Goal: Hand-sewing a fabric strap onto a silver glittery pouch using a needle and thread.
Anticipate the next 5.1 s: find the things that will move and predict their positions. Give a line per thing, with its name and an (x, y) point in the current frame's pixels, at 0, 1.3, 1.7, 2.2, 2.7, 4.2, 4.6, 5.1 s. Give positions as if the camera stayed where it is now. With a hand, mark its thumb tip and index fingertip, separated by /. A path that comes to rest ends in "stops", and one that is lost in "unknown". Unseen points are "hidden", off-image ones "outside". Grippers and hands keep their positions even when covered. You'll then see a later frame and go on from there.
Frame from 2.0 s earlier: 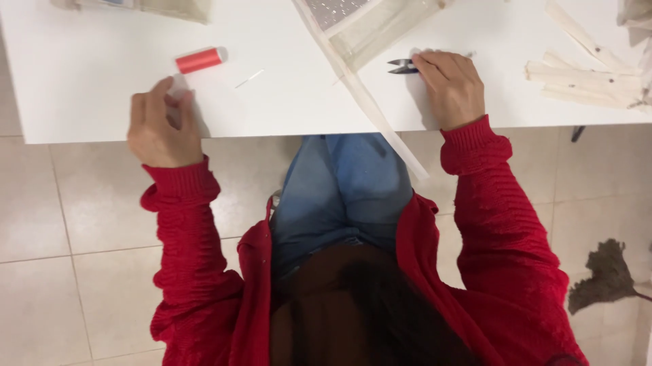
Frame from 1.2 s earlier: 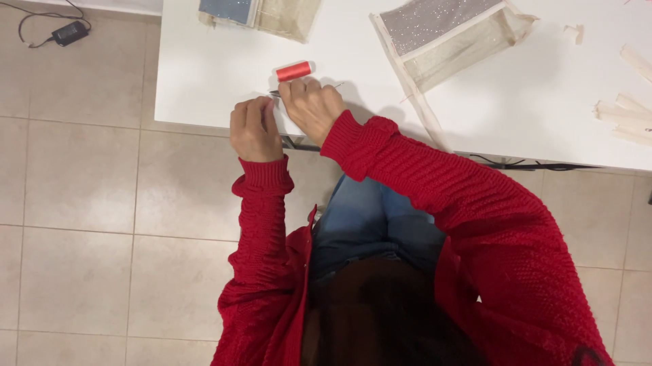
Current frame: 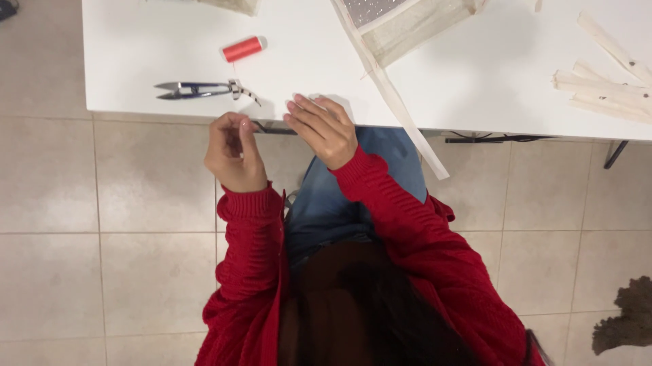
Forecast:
sewing needle: hidden hidden (365, 201) (367, 211) (365, 212) (368, 215) stops
length of red thread: (242, 119) (340, 173) (361, 200) (364, 209) (364, 210) (367, 213) stops
left hand: (243, 118)/(246, 120) (336, 170)/(335, 170) (359, 196)/(353, 197) (361, 206)/(359, 206) (362, 206)/(360, 206) (364, 208)/(363, 211) (365, 208)/(363, 211) (370, 212)/(366, 213)
right hand: (286, 122)/(283, 118) (357, 180)/(361, 181) (365, 204)/(369, 201) (366, 213)/(375, 210) (365, 213)/(374, 214) stops

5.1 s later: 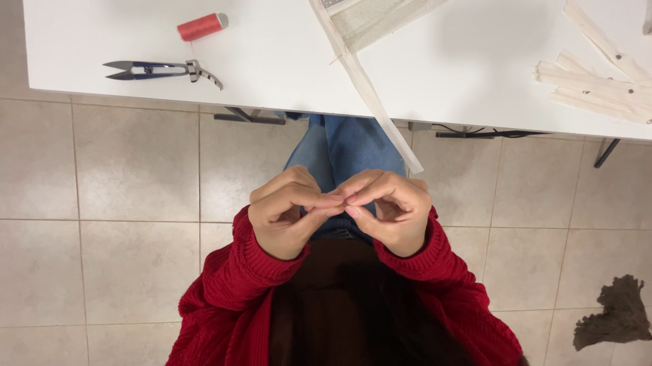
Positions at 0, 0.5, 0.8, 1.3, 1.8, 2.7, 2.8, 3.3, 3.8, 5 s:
length of red thread: (342, 204) (342, 201) (341, 204) (343, 206) (343, 208) (344, 212) (344, 213) (343, 214) (343, 199) (301, 187)
left hand: (344, 201)/(340, 201) (342, 198)/(338, 199) (340, 198)/(337, 198) (341, 200)/(339, 201) (340, 200)/(338, 203) (343, 210)/(338, 207) (343, 211)/(337, 209) (344, 217)/(336, 213) (339, 193)/(341, 195) (97, 172)/(100, 176)
right hand: (342, 205)/(351, 206) (345, 198)/(349, 199) (345, 203)/(354, 203) (348, 209)/(356, 208) (350, 213)/(356, 209) (349, 216)/(357, 213) (349, 215)/(357, 213) (344, 216)/(352, 214) (341, 199)/(354, 201) (540, 207)/(532, 195)

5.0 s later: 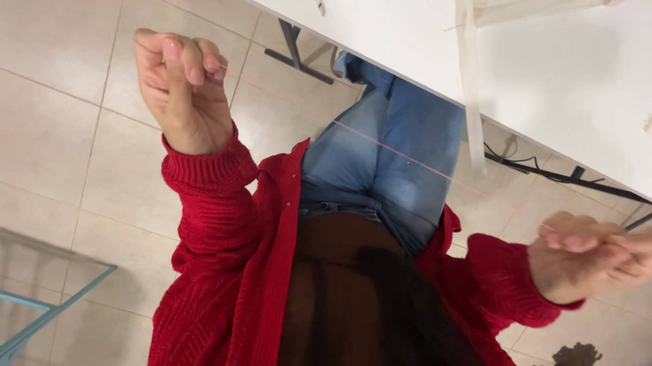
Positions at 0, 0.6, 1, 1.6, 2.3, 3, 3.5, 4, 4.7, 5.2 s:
sewing needle: hidden hidden hidden hidden hidden hidden hidden (409, 154) (386, 158) (391, 159)
length of red thread: (385, 146) (396, 149) (400, 149) (403, 150) (405, 160) (413, 154) (411, 157) (409, 155) (386, 156) (390, 157)
left hand: (173, 47)/(174, 54) (165, 36)/(167, 44) (161, 30)/(164, 33) (353, 107)/(343, 116) (361, 133)/(364, 123) (404, 150)/(424, 142) (408, 155)/(414, 155) (400, 150)/(400, 153) (387, 138)/(392, 142) (392, 135)/(375, 159)
right hand: (621, 256)/(619, 240) outside outside (481, 185)/(483, 170) (428, 160)/(412, 187) (427, 150)/(410, 179) (421, 153)/(412, 184) (414, 158)/(407, 189) (387, 161)/(377, 186) (387, 165)/(380, 189)

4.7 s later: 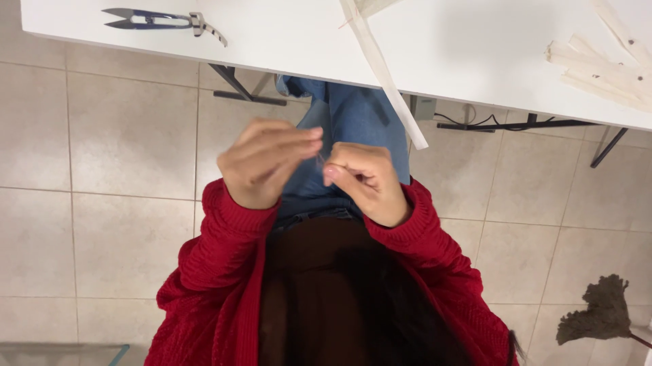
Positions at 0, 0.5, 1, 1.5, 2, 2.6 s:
sewing needle: (322, 162) (326, 162) (406, 170) (476, 178) (538, 184) hidden
length of red thread: (320, 161) (325, 160) (346, 154) (345, 158) (337, 169) (430, 168)
left hand: (314, 144)/(320, 147) (319, 140)/(313, 166) (318, 149)/(304, 176) (311, 162)/(303, 184) (109, 142)/(112, 162) (309, 21)/(335, 13)
right hand: (322, 164)/(324, 189) (322, 168)/(326, 191) (373, 138)/(367, 164) (376, 147)/(376, 158) (518, 186)/(493, 186) (445, 161)/(440, 162)

